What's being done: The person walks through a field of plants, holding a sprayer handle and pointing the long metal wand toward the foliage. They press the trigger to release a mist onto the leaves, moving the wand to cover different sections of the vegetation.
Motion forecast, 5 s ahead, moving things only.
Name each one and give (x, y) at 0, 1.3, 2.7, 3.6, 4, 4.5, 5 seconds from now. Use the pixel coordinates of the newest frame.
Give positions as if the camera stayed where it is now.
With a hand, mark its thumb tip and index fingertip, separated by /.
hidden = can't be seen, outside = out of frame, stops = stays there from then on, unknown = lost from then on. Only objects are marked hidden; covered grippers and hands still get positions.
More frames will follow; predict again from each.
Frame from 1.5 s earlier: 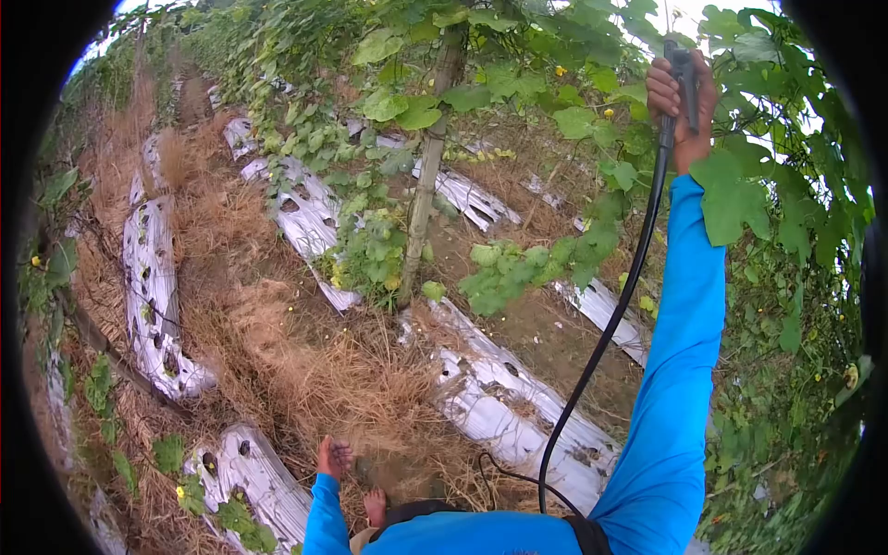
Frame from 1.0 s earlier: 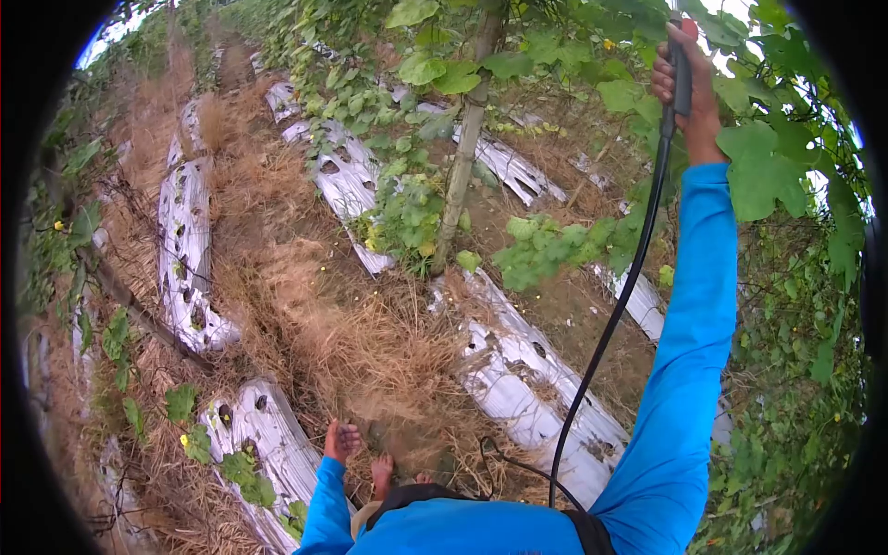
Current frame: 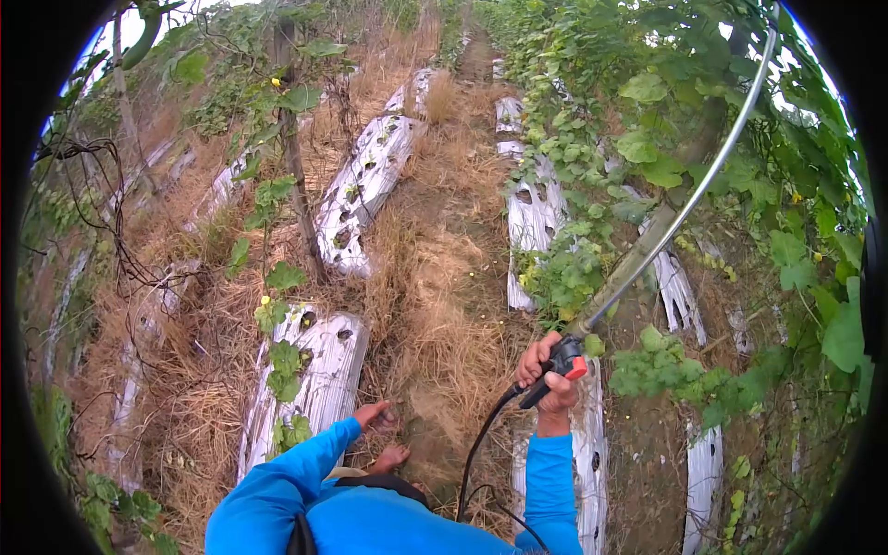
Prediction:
metal sprayer wand with black and red handle: (569, 347) (528, 191) (518, 149) (524, 48) (525, 42) (533, 44) (543, 49)
left hand: (388, 401)/(391, 421) (421, 340)/(426, 357) (418, 221)/(420, 227) (424, 139)/(425, 143) (419, 129)/(419, 132) (458, 102)/(459, 104) (495, 102)/(493, 104)
right hand: (551, 376)/(548, 355) (506, 204)/(518, 209) (507, 151)/(515, 156) (518, 51)/(523, 52) (523, 43)/(524, 45) (531, 46)/(533, 48) (541, 49)/(544, 52)

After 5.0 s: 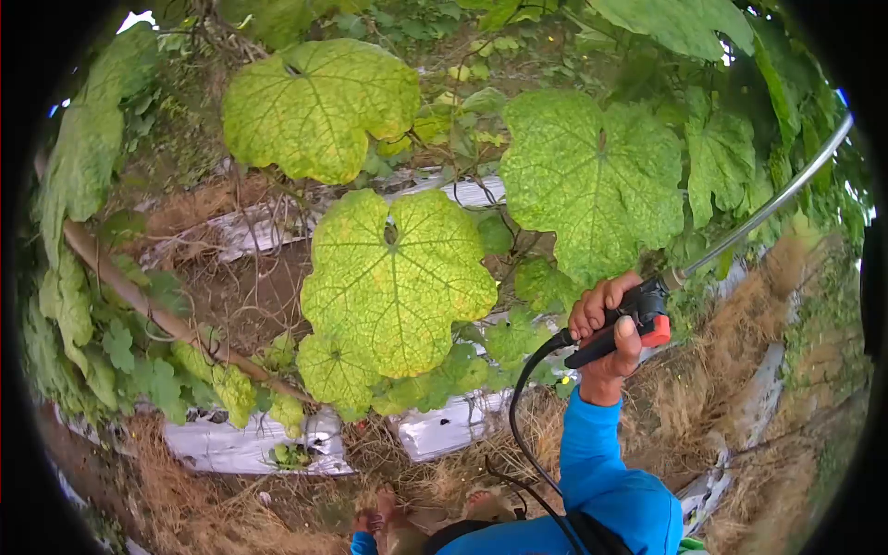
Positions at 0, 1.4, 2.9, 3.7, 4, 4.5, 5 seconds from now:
left hand: (365, 507)/(376, 509) (279, 534)/(276, 533) (148, 501)/(147, 500) (111, 470)/(113, 472) (100, 469)/(103, 471) (86, 452)/(88, 453) (73, 443)/(76, 445)

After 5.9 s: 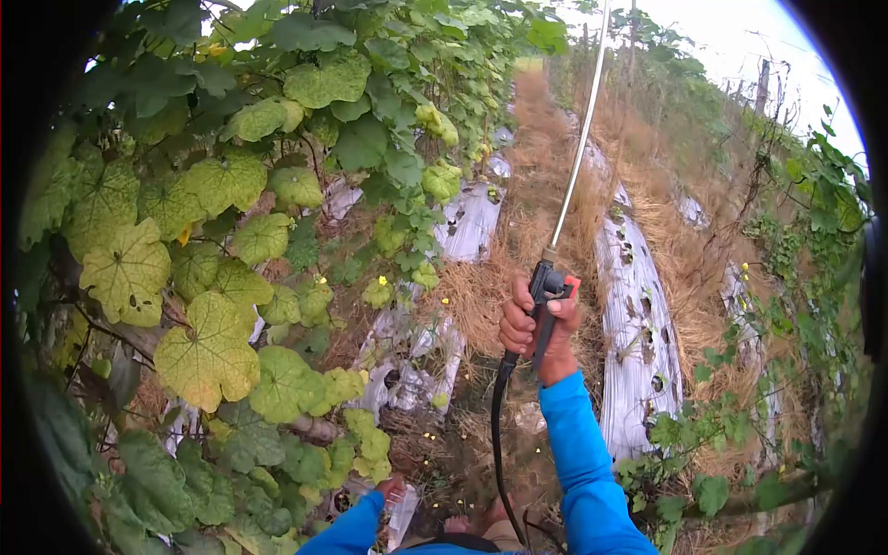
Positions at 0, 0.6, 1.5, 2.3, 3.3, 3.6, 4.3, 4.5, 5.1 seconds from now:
metal sprayer wand with black and red handle: (545, 279) outside hidden hidden hidden hidden hidden hidden hidden
left hand: (402, 478)/(406, 489) (411, 553)/outside outside outside unknown
right hand: (560, 309)/(536, 309) outside unknown

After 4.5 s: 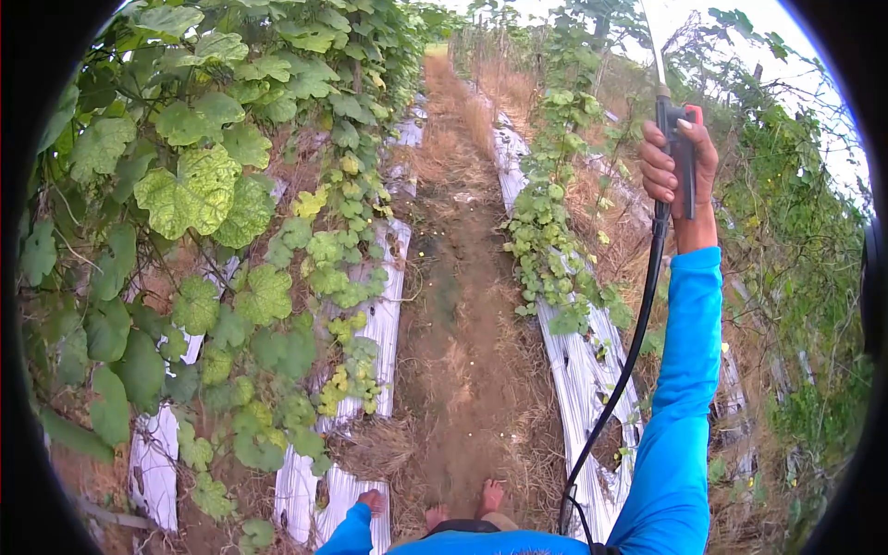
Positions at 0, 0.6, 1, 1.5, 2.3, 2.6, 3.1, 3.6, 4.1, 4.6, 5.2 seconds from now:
metal sprayer wand with black and red handle: (669, 117) (734, 228) (749, 363) (812, 353) hidden hidden hidden hidden hidden hidden hidden
left hand: (380, 491)/(385, 497) (404, 515)/(407, 518) outside (424, 538)/(425, 540) (414, 540)/(417, 544) (411, 549)/(413, 554) outside outside outside outside outside
right hand: (685, 122)/(667, 143) (707, 251)/(709, 254) (730, 387)/(728, 381) (797, 371)/(789, 369) unknown

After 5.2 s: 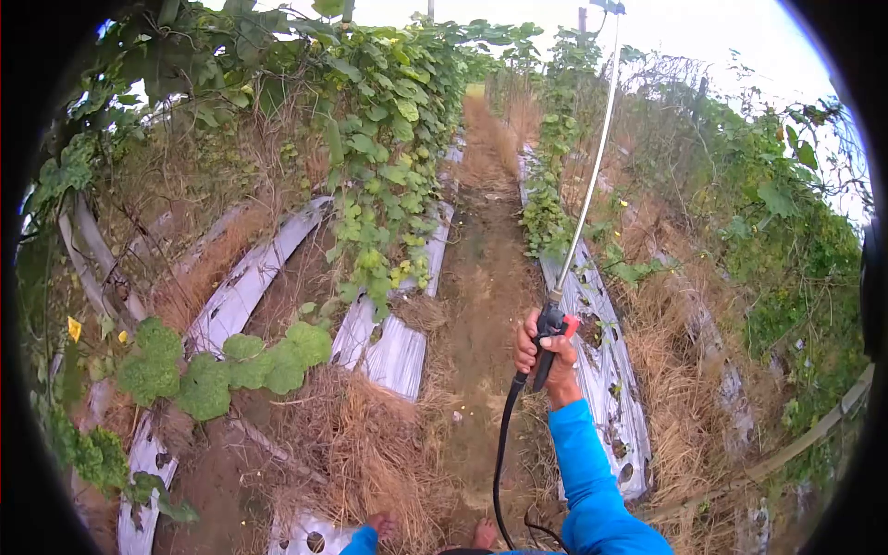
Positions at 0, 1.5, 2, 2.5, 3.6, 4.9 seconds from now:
left hand: (389, 514)/(396, 522) outside outside outside unknown

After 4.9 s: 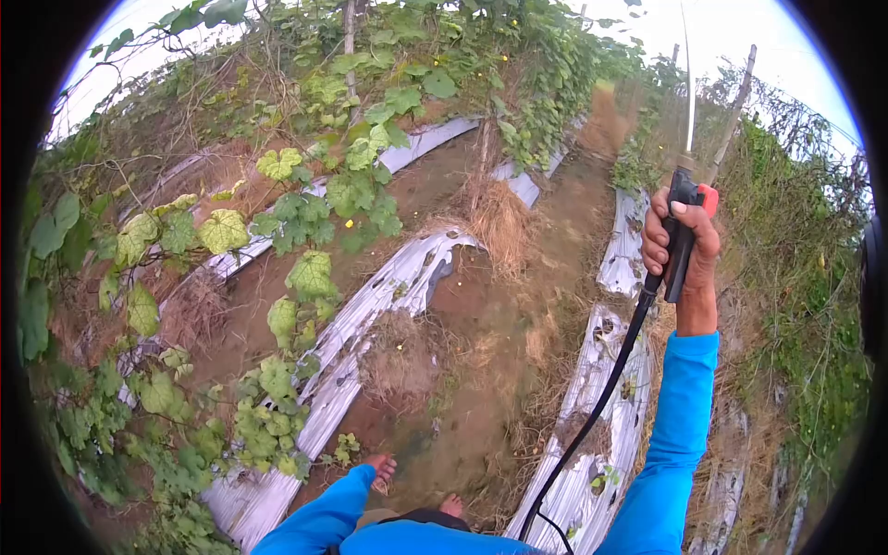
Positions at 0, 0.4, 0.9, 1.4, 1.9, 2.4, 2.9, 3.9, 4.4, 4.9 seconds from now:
metal sprayer wand with black and red handle: (684, 187) (682, 315) (665, 492) outside hidden hidden hidden hidden hidden hidden
left hand: (390, 456)/(395, 465) (358, 488)/(364, 498) (331, 532)/(339, 544) outside outside outside outside unknown
right hand: (679, 201)/(667, 213) (713, 353)/(667, 355) (631, 515)/(620, 503) outside unknown

